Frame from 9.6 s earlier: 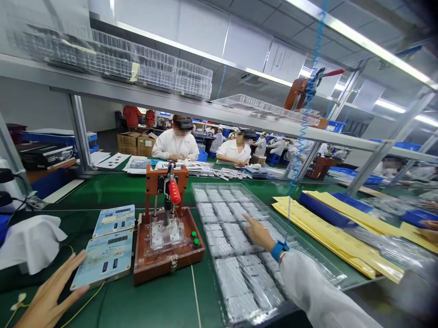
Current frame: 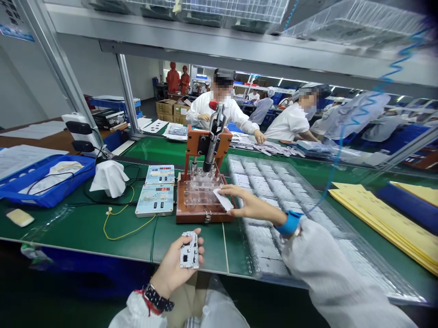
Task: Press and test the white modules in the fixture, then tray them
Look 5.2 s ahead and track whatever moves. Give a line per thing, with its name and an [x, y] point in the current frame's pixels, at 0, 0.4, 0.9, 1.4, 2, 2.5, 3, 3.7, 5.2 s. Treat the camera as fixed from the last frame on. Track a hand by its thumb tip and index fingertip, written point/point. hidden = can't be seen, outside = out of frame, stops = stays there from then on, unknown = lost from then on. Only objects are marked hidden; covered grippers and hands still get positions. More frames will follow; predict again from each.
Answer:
stack of white modules: [190, 250] [187, 251] [186, 238] [213, 248] [213, 243] [196, 228] [204, 235] [197, 246] [148, 213]
flat white module: [224, 200] [217, 189] [218, 188] [209, 192] stops
flat white module: hidden hidden hidden hidden hidden hidden hidden [210, 217] [195, 195]
left hand: [194, 238]/[198, 231] [191, 238]/[195, 231] [199, 240]/[200, 231] [210, 242]/[214, 243] [214, 237]/[217, 239] [196, 204]/[211, 213] [204, 218]/[208, 216] [209, 228]/[205, 233] [162, 206]/[165, 200]
right hand: [229, 212]/[217, 193] [220, 186]/[214, 182] [217, 191]/[211, 189] [210, 199]/[207, 186] [210, 197]/[205, 190] [219, 206]/[215, 203] [202, 250]/[197, 232] [209, 221]/[211, 202] [234, 161]/[226, 163]

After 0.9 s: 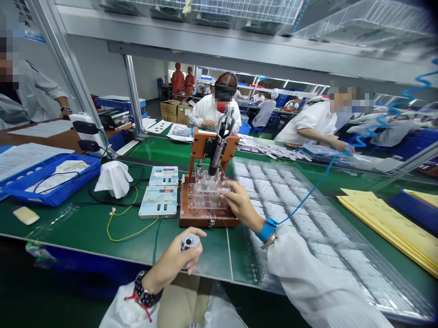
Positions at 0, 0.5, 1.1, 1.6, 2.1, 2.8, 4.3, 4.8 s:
red-handled press lever: [222, 107] [222, 107] [222, 107] [222, 107] [222, 107] [222, 107] [222, 107] [232, 86]
stack of white modules: [190, 243] [217, 253] [216, 249] [200, 233] [208, 241] [201, 252] [152, 215] hidden
flat white module: [223, 192] [214, 196] [215, 198] stops
flat white module: hidden hidden hidden hidden hidden [214, 222] [199, 198] [199, 198]
left hand: [203, 246]/[205, 236] [214, 247]/[218, 248] [218, 242]/[221, 245] [200, 208]/[216, 218] [208, 222]/[212, 220] [215, 233]/[209, 238] [166, 209]/[170, 203] [169, 204]/[172, 178]
right hand: [222, 195]/[216, 193] [215, 203]/[212, 190] [215, 201]/[210, 193] [225, 212]/[220, 208] [206, 256]/[201, 237] [213, 226]/[216, 207] [243, 166]/[234, 167] [226, 103]/[225, 88]

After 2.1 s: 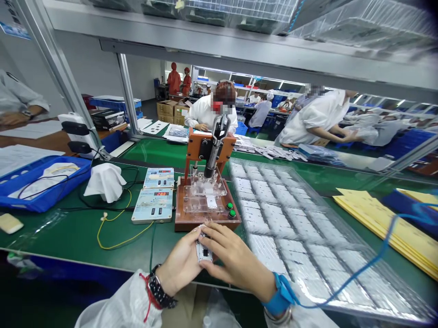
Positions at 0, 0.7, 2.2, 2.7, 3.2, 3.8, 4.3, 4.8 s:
red-handled press lever: [216, 107] [216, 107] [216, 107] [226, 85] [218, 160] [221, 157] stops
stack of white modules: [204, 247] [196, 260] [144, 221] hidden hidden hidden hidden [180, 244]
flat white module: hidden [210, 227] [195, 202] stops
left hand: [204, 227]/[208, 225] [210, 239]/[205, 244] [159, 214]/[163, 208] [164, 208]/[167, 181] [161, 210]/[165, 182] [153, 211]/[160, 183] [153, 213]/[160, 188] [179, 217]/[190, 217]
right hand: [202, 264]/[196, 244] [209, 231]/[212, 210] [238, 169]/[229, 170] [220, 102]/[218, 87] [218, 170]/[202, 168] [288, 220]/[279, 212] [279, 224]/[272, 216] [241, 252]/[236, 236]

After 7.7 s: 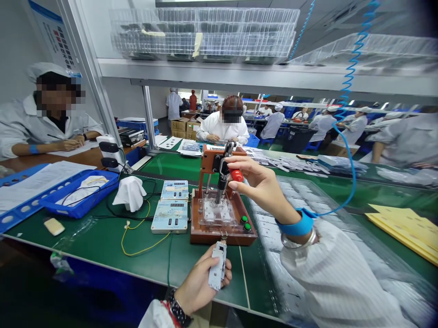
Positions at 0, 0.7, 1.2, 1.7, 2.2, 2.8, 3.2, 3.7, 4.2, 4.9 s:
red-handled press lever: [235, 173] [237, 174] [238, 174] [233, 120] [228, 127] stops
flat white module: [209, 215] [209, 215] [209, 215] [209, 215] [209, 215] [209, 215] [210, 216] [230, 235] [300, 271] [283, 260]
left hand: [221, 259]/[222, 247] [224, 265]/[222, 250] [226, 270]/[221, 252] [225, 265]/[220, 250] [224, 266]/[220, 251] [224, 265]/[222, 252] [225, 265]/[224, 251] [227, 264]/[223, 256] [227, 264]/[224, 248] [228, 267]/[225, 251]
right hand: [229, 185]/[227, 169] [228, 184]/[228, 171] [229, 186]/[230, 173] [229, 106]/[228, 111] [241, 202]/[239, 203] [219, 217]/[214, 200] [206, 222]/[202, 211] [224, 246]/[221, 220] [289, 263]/[298, 258] [276, 258]/[281, 254]

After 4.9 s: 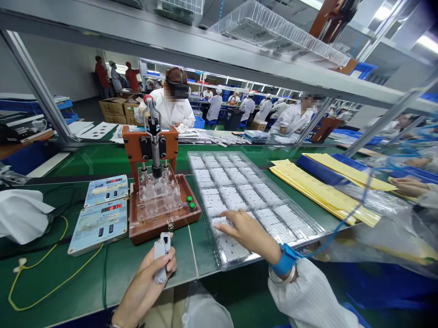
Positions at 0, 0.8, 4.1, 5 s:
stack of white modules: [162, 258] [171, 257] [151, 203] [152, 205]
left hand: [171, 254]/[170, 238] [173, 247]/[179, 239] [159, 211]/[161, 188] [155, 207]/[161, 195]
right hand: [214, 225]/[219, 218] [197, 248]/[190, 230] unknown

